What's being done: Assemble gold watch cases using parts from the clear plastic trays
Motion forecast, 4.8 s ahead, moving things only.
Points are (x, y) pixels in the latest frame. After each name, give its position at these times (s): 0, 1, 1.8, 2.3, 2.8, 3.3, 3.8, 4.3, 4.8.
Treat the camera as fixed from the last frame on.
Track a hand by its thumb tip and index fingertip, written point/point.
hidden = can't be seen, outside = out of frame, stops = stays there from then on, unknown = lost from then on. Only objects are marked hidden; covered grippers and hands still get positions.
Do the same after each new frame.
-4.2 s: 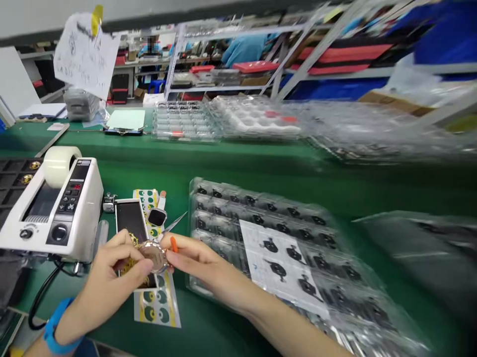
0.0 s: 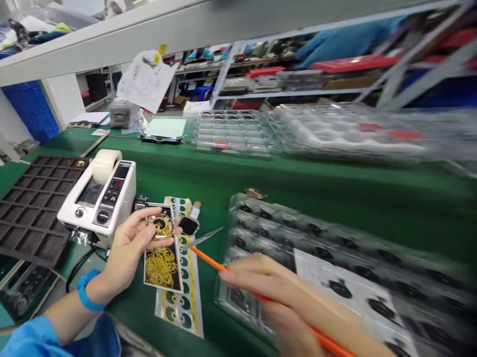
gold watch case: (160, 226) (171, 229) (179, 238) (178, 246) (179, 248) (185, 244) (177, 237) (156, 217) (172, 231)
orange plastic stick: (268, 300) (204, 301) (202, 292) (314, 273) (217, 283) (214, 274) (229, 269) (204, 245) (271, 208)
left hand: (160, 226)/(163, 213) (184, 233)/(173, 220) (191, 248)/(185, 228) (199, 254)/(186, 244) (186, 251)/(187, 243) (186, 259)/(193, 238) (182, 252)/(184, 228) (163, 224)/(158, 207) (176, 240)/(173, 216)
right hand: (259, 292)/(223, 282) (205, 292)/(175, 281) (199, 268)/(177, 251) (255, 240)/(228, 251) (195, 251)/(191, 251) (198, 248)/(194, 258) (198, 256)/(202, 270) (207, 247)/(198, 246) (265, 212)/(279, 215)

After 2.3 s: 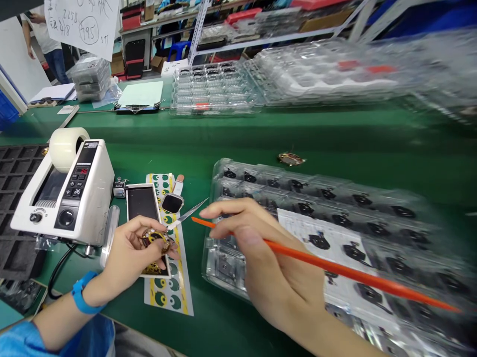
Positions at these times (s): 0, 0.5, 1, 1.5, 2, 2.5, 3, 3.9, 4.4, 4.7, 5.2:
gold watch case: (155, 239) (156, 241) (163, 234) (155, 227) (127, 210) (148, 222) (158, 224) (160, 224) (171, 232) stops
orange plastic stick: (313, 261) (198, 277) (196, 264) (211, 258) (185, 226) (247, 171) (206, 231) (219, 231) (223, 230) (223, 232) (220, 236)
left hand: (178, 245)/(163, 234) (165, 242)/(165, 232) (166, 249)/(171, 224) (161, 242)/(161, 215) (136, 216)/(128, 197) (153, 232)/(148, 204) (175, 244)/(171, 244) (168, 233)/(172, 246) (167, 238)/(169, 209) (168, 241)/(175, 213) (171, 240)/(178, 215)
right hand: (238, 224)/(209, 240) (174, 243)/(168, 244) (177, 237)/(173, 250) (176, 248)/(182, 264) (188, 229)/(179, 228) (243, 175)/(255, 176) (171, 238)/(193, 250) (179, 231)/(183, 249) (182, 225)/(182, 239) stops

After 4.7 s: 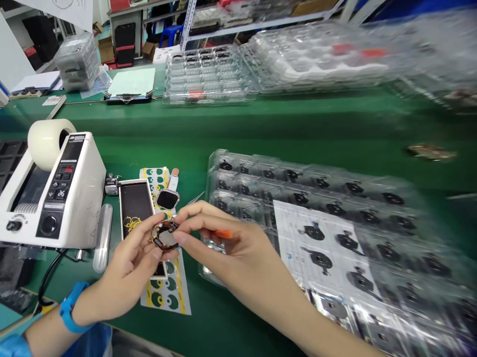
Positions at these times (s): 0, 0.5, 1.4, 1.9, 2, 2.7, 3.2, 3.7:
gold watch case: (165, 236) (165, 234) (157, 231) (156, 233) (159, 237) (155, 239) (153, 241) (155, 237)
orange plastic stick: (222, 234) (218, 238) (192, 243) (184, 232) (189, 242) (194, 275) (190, 276) (189, 269)
left hand: (163, 245)/(169, 215) (166, 244)/(172, 217) (168, 231)/(156, 225) (164, 237)/(163, 236) (160, 238)/(158, 240) (168, 244)/(166, 228) (158, 245)/(165, 230) (165, 241)/(157, 235)
right hand: (178, 227)/(176, 245) (175, 228)/(177, 245) (167, 230)/(168, 228) (165, 227)/(170, 242) (168, 229)/(169, 235) (170, 240)/(159, 238) (167, 241)/(159, 243) (166, 240)/(164, 245)

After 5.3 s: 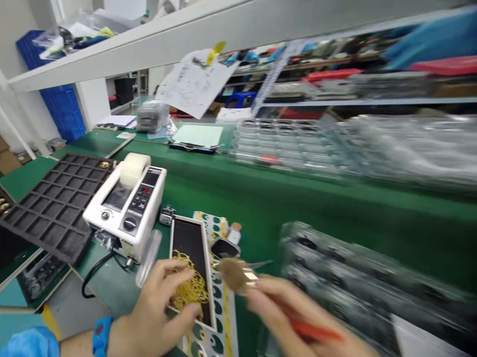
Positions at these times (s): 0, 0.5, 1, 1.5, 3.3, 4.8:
gold watch case: hidden hidden (207, 279) (214, 290) hidden (295, 209)
orange plastic stick: hidden hidden (256, 303) (264, 272) hidden hidden
small piece of clear tape: hidden (106, 250) (151, 259) (225, 275) hidden hidden
left hand: (187, 293)/(192, 275) (99, 240)/(111, 254) (123, 259)/(125, 277) (224, 275)/(210, 293) unknown

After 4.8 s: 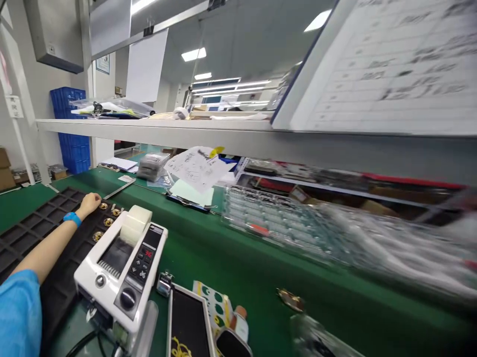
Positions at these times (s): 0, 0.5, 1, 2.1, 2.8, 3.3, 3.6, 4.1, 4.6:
gold watch case: hidden hidden outside outside outside outside outside outside (209, 350)

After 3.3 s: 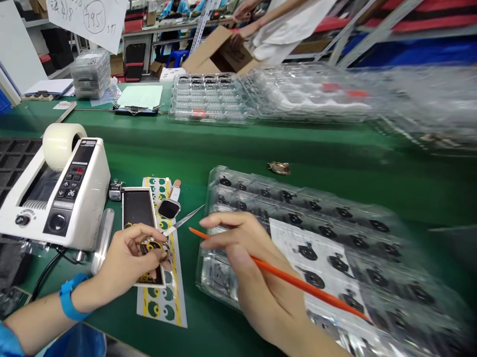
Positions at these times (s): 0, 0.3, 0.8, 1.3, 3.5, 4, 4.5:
gold watch case: (155, 249) (152, 247) (162, 252) (141, 223) hidden hidden (157, 232)
orange plastic stick: (279, 274) (190, 298) (192, 264) (208, 266) (166, 203) (166, 203) (181, 229)
left hand: (174, 256)/(164, 243) (164, 248)/(162, 240) (167, 265)/(177, 233) (148, 231)/(146, 212) unknown
right hand: (229, 243)/(201, 251) (182, 261)/(170, 258) (179, 245)/(172, 250) (176, 254)/(187, 276) unknown

